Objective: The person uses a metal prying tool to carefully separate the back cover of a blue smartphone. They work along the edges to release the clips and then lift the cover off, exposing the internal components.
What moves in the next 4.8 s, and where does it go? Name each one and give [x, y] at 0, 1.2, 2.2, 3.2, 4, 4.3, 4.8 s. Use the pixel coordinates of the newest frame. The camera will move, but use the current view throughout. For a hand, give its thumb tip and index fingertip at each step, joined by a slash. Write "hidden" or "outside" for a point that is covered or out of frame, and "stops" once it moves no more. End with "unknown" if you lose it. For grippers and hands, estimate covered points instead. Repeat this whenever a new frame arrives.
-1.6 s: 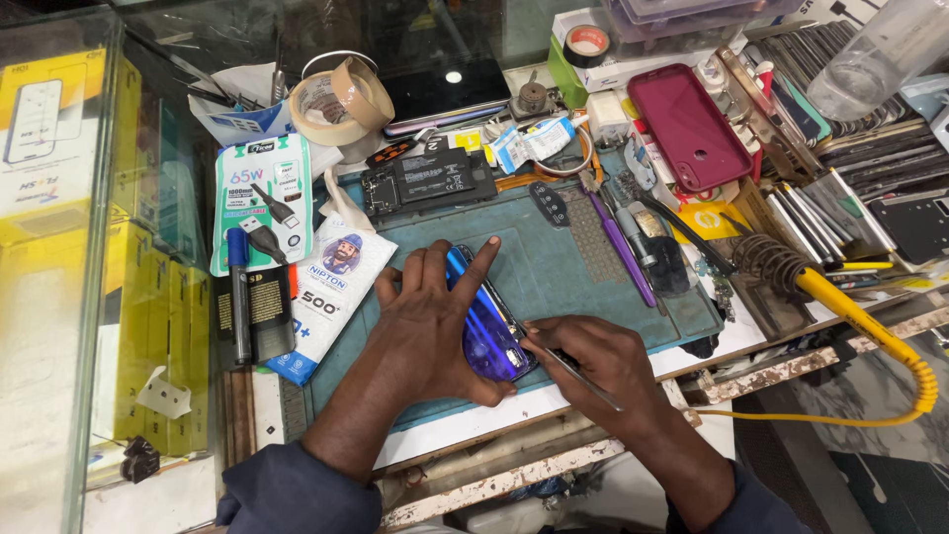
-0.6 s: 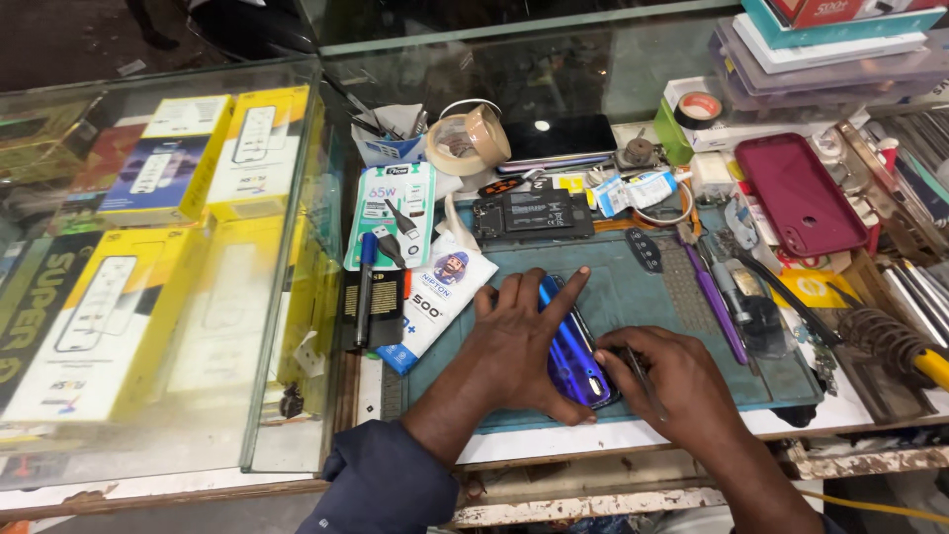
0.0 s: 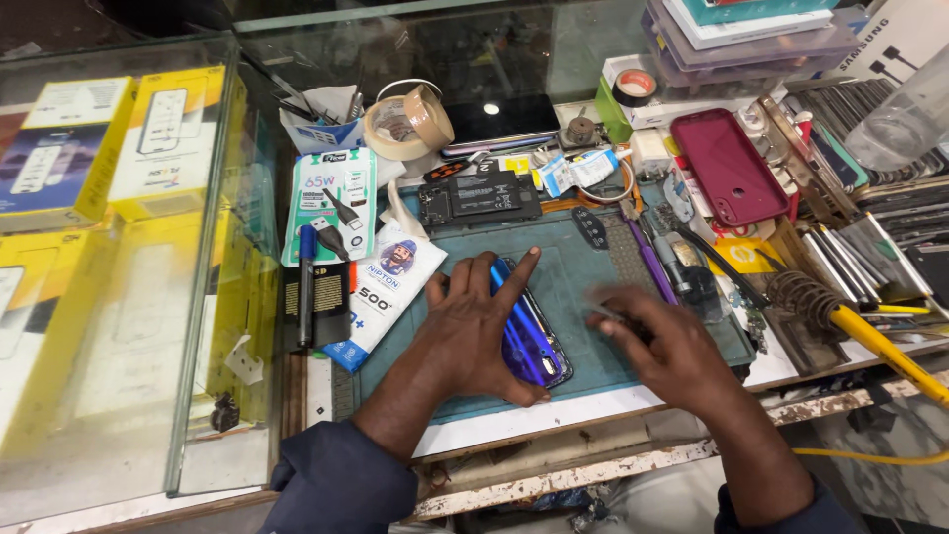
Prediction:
thin metal prying tool: [618, 317] [587, 326] [587, 327] [587, 319] stops
right hand: [606, 328]/[597, 296] [590, 331]/[571, 319] [577, 340]/[575, 324] [580, 330]/[574, 318] [582, 340]/[576, 321] [575, 332]/[576, 311] [576, 326]/[572, 314]

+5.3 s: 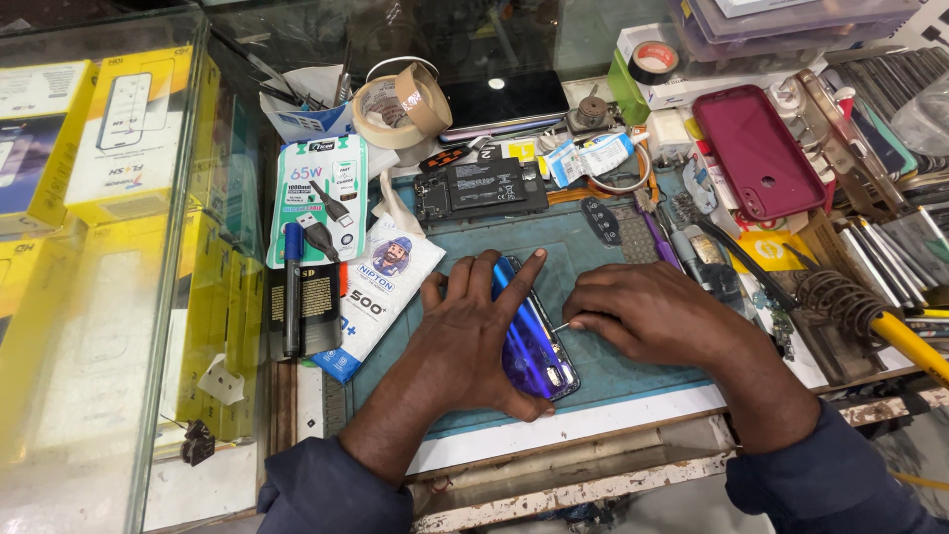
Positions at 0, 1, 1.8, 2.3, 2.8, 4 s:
thin metal prying tool: [593, 320] [592, 321] [591, 322] [615, 315] [598, 332] [593, 362]
left hand: [534, 426]/[534, 257] [533, 428]/[533, 257] [531, 427]/[532, 257] [542, 435]/[534, 256] [545, 339]/[536, 330] [538, 359]/[530, 343]
right hand: [576, 329]/[577, 316] [584, 337]/[578, 322] [579, 339]/[579, 324] [590, 326]/[588, 309] [570, 343]/[578, 325] [572, 364]/[585, 357]

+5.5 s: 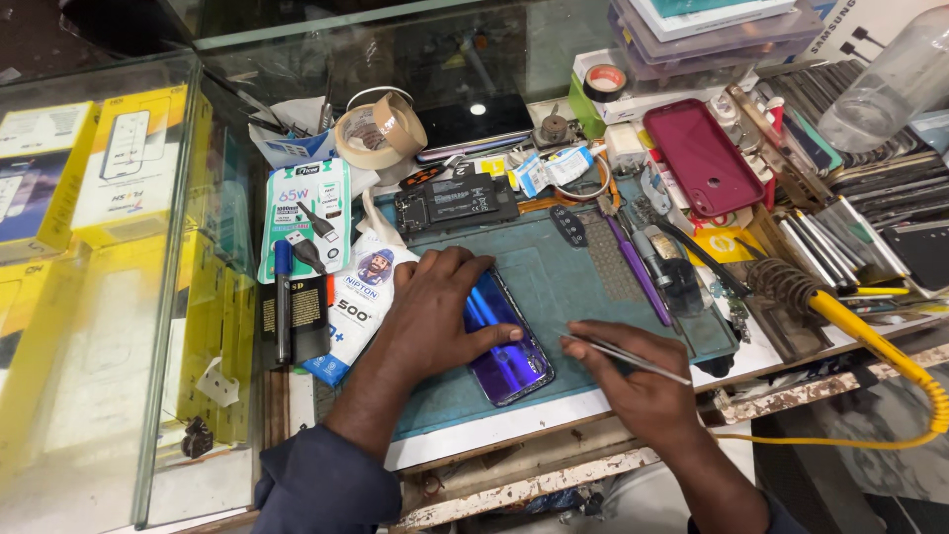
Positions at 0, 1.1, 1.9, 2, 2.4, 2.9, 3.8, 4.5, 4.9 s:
thin metal prying tool: [626, 357] [603, 379] [579, 391] [579, 391] [577, 385] [595, 358] [597, 366] [594, 372] [583, 379]
left hand: [519, 342]/[486, 261] [526, 404]/[507, 289] [520, 414]/[502, 278] [520, 415]/[505, 275] [517, 412]/[502, 279] stops
right hand: [578, 353]/[579, 329] [556, 357]/[565, 346] [549, 361]/[552, 354] [547, 360]/[550, 353] [548, 358]/[550, 349] [552, 340]/[560, 335] [552, 344]/[558, 337] [553, 353]/[559, 347] [549, 355]/[550, 348]

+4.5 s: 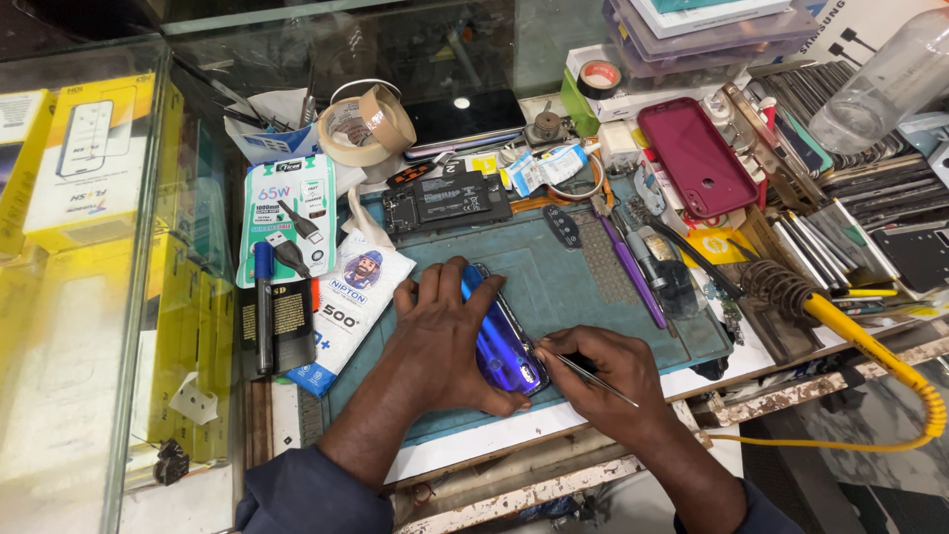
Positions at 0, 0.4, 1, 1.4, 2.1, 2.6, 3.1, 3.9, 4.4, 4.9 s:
thin metal prying tool: [589, 375] [577, 383] [571, 379] [571, 377] [619, 346] [596, 307] [561, 325] stops
right hand: [547, 356]/[553, 350] [543, 359]/[544, 351] [546, 358]/[540, 342] [544, 356]/[537, 338] [562, 333]/[556, 309] [581, 310]/[586, 278] [559, 336]/[546, 321] [563, 325]/[542, 316] [563, 325]/[548, 315] [547, 333]/[547, 318]

